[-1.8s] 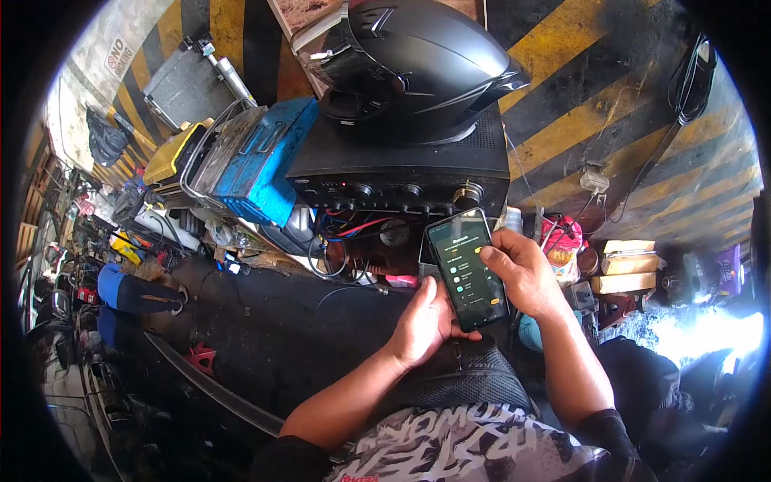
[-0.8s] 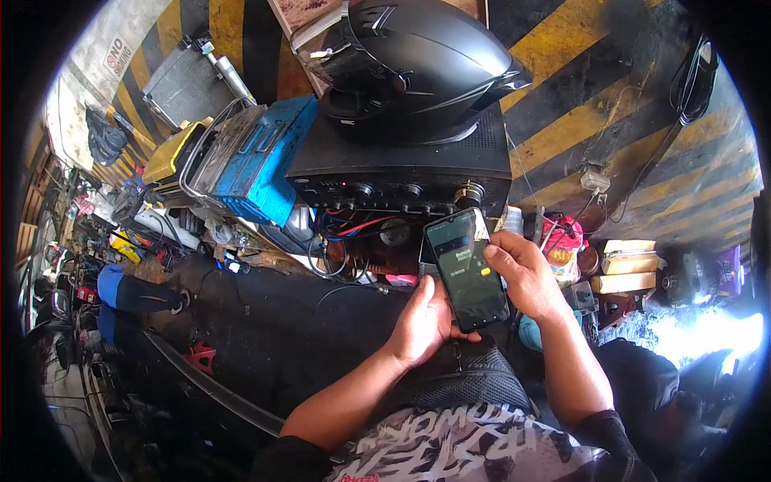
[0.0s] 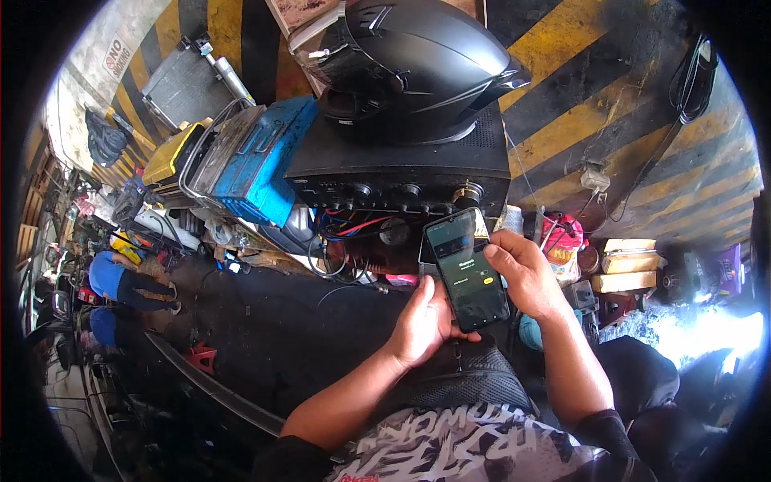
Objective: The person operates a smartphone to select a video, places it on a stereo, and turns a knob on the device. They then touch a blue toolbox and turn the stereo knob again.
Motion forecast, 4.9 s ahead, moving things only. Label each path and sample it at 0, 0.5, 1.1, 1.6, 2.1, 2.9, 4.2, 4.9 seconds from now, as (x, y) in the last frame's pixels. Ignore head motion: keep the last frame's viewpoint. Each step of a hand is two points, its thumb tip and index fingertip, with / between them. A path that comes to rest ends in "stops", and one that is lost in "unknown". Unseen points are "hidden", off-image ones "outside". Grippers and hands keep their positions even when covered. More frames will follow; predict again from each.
black smartphone: (466, 270) (465, 270) (466, 268) (464, 267) (463, 269) (458, 276) (335, 302) (331, 305)
right hand: (489, 248)/(483, 251) (489, 248)/(482, 251) (491, 255)/(484, 254) (481, 273)/(477, 253) (479, 273)/(476, 254) (483, 266)/(475, 259) (345, 305)/(357, 288) (338, 310)/(354, 292)

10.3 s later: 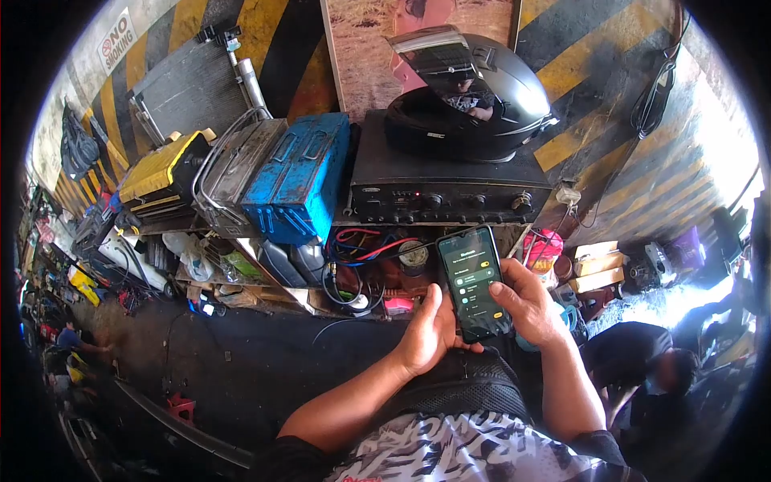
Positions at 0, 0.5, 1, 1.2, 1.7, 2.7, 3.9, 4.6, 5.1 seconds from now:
right hand: (492, 284)/(487, 274) (491, 284)/(484, 273) (491, 283)/(484, 273) (490, 283)/(485, 273) (484, 295)/(483, 273) (502, 284)/(491, 276) (499, 310)/(493, 275) stops

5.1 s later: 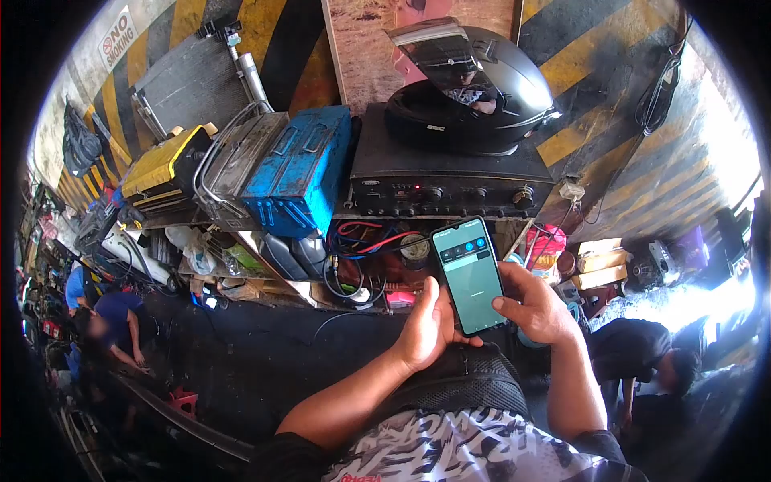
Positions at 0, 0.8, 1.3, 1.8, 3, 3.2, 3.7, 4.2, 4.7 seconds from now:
black smartphone: (470, 276) (465, 272) (467, 273) (474, 274) (467, 271) (465, 269) (458, 265) (450, 266) (434, 266)
left hand: (425, 274)/(477, 276) (421, 271)/(472, 268) (424, 270)/(475, 269) (433, 272)/(481, 273) (423, 266)/(473, 266) (419, 265)/(470, 264) (424, 268)/(466, 267) (416, 268)/(458, 267) (400, 267)/(441, 266)
right hand: (495, 305)/(490, 267) (481, 314)/(490, 257) (485, 302)/(488, 254) (494, 249)/(494, 240) (488, 251)/(483, 248) (484, 259)/(483, 224) (483, 272)/(479, 234) (474, 269)/(469, 234) (462, 265)/(452, 234)

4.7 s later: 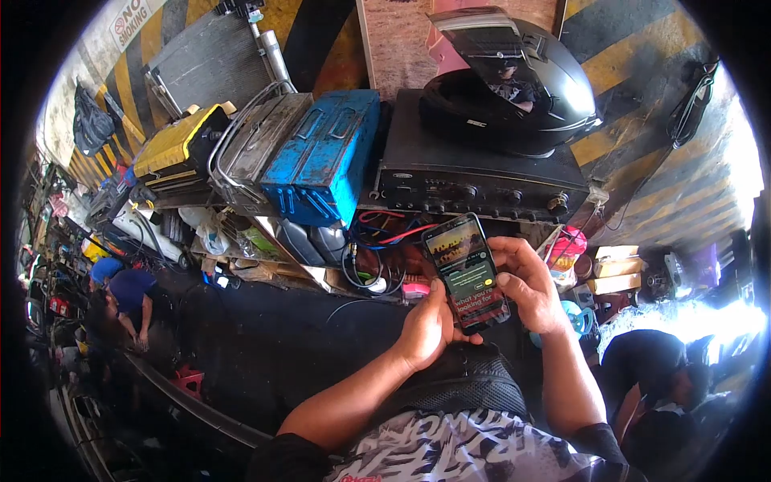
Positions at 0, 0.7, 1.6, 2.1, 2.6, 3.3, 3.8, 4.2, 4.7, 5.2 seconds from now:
black smartphone: (466, 272) (476, 230) (475, 214) (435, 184) (433, 169) stops
left hand: (433, 274)/(474, 273) (449, 233)/(484, 234) (451, 216)/(483, 220) (409, 178)/(440, 184) (391, 163)/(439, 178) (309, 130)/(309, 126) (323, 129)/(308, 126) stops
right hand: (501, 278)/(490, 243) (509, 232)/(496, 198) (517, 199)/(501, 179) (551, 221)/(567, 197) (549, 217)/(568, 205) (549, 210)/(571, 205) (546, 209)/(566, 210) stops

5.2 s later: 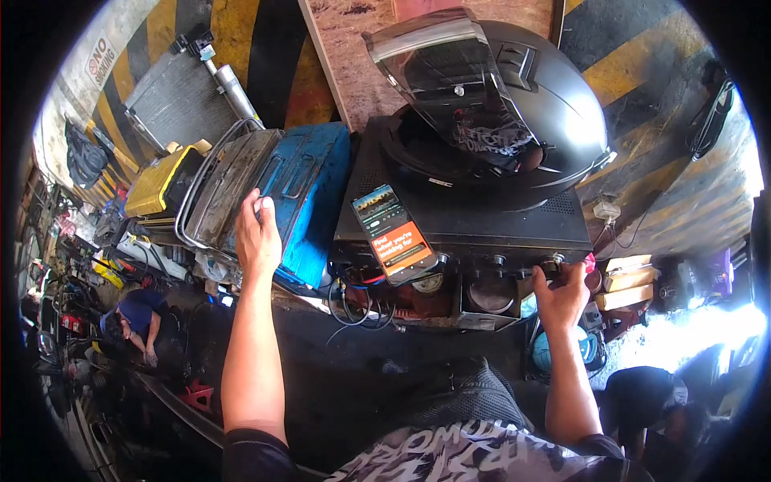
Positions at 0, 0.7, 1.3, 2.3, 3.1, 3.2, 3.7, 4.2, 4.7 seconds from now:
large black stereo knob: (553, 266) (554, 267) (556, 266) (551, 267) (555, 267) (555, 267) (549, 291) (554, 209) (554, 209)
right hand: (538, 271)/(561, 269) (541, 270)/(562, 263) (544, 266)/(567, 264) (547, 280)/(556, 278) (579, 230)/(586, 223) (586, 244)/(596, 237) (537, 293)/(560, 284) (579, 232)/(590, 225) (550, 263)/(553, 274)

